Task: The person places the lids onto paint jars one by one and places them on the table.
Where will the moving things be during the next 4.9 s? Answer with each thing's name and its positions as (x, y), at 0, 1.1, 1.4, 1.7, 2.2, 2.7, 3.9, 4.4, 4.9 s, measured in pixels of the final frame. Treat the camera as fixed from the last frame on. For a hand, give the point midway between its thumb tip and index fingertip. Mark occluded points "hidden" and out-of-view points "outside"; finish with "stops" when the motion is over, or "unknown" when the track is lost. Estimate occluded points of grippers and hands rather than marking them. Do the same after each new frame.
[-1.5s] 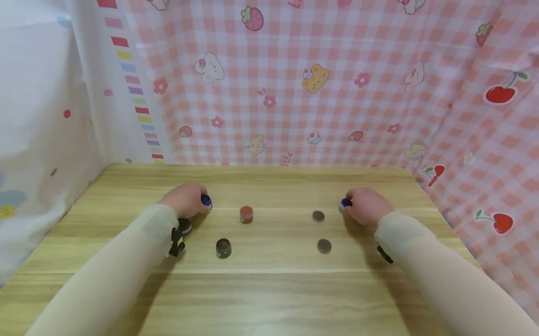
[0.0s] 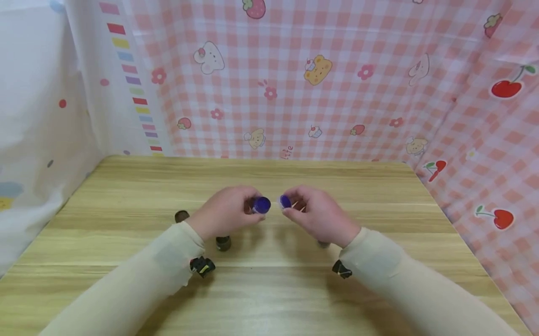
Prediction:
blue paint jar: (260, 205) (267, 216) (268, 218) stops
blue jar lid: (285, 202) (277, 212) (277, 214) (276, 215) (277, 216) stops
left hand: (263, 210) (271, 219) (271, 221) stops
right hand: (281, 204) (275, 214) (275, 216) (274, 218) (274, 219) (275, 214) (275, 218) stops

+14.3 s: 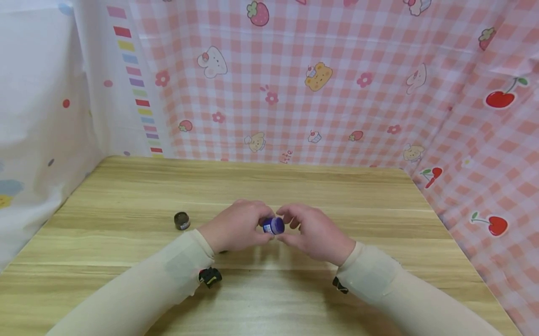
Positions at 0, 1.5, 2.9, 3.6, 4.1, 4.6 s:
blue paint jar: (268, 225) (269, 225) (252, 210) (224, 199) (216, 203) (216, 207)
blue jar lid: (278, 226) (279, 224) (257, 207) (225, 196) (216, 199) (216, 203)
left hand: (272, 230) (273, 229) (258, 210) (231, 201) (223, 204) (221, 208)
right hand: (275, 226) (273, 227) (280, 214) (306, 205) (318, 201) (322, 202)

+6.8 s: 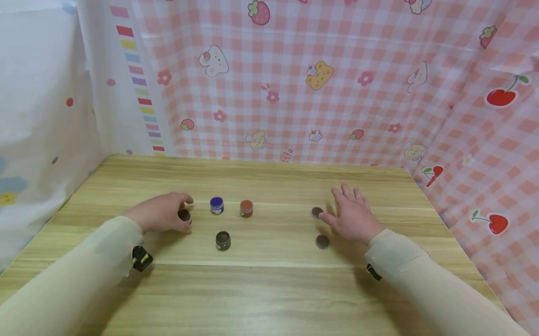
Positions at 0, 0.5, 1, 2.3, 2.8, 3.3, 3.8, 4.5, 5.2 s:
dark brown paint jar: (184, 217) (184, 216) (185, 215) (185, 214) (185, 214) (184, 215) (186, 210) (204, 210) (231, 215)
dark brown jar lid: (317, 212) (317, 212) (317, 212) (317, 212) (316, 212) (316, 212) (318, 203) (310, 200) (292, 208)
left hand: (196, 214) (192, 221) (192, 222) (192, 221) (192, 222) (192, 221) (197, 216) (214, 213) (239, 218)
right hand: (323, 200) (323, 201) (321, 202) (313, 213) (313, 213) (313, 213) (311, 206) (303, 202) (285, 211)

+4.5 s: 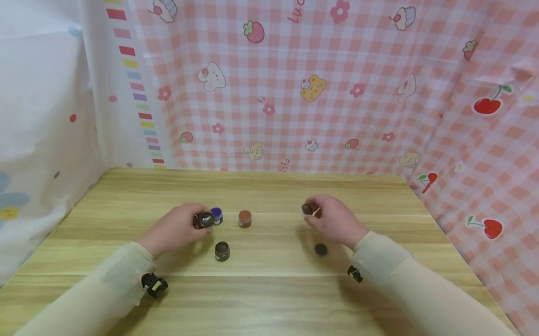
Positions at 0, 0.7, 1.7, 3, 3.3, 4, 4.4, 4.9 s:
dark brown paint jar: (203, 220) (229, 225) (255, 234) stops
dark brown jar lid: (307, 209) (290, 217) (269, 230) (266, 235) stops
left hand: (213, 224) (238, 228) (261, 236) (264, 241) stops
right hand: (301, 211) (283, 220) (265, 232) stops

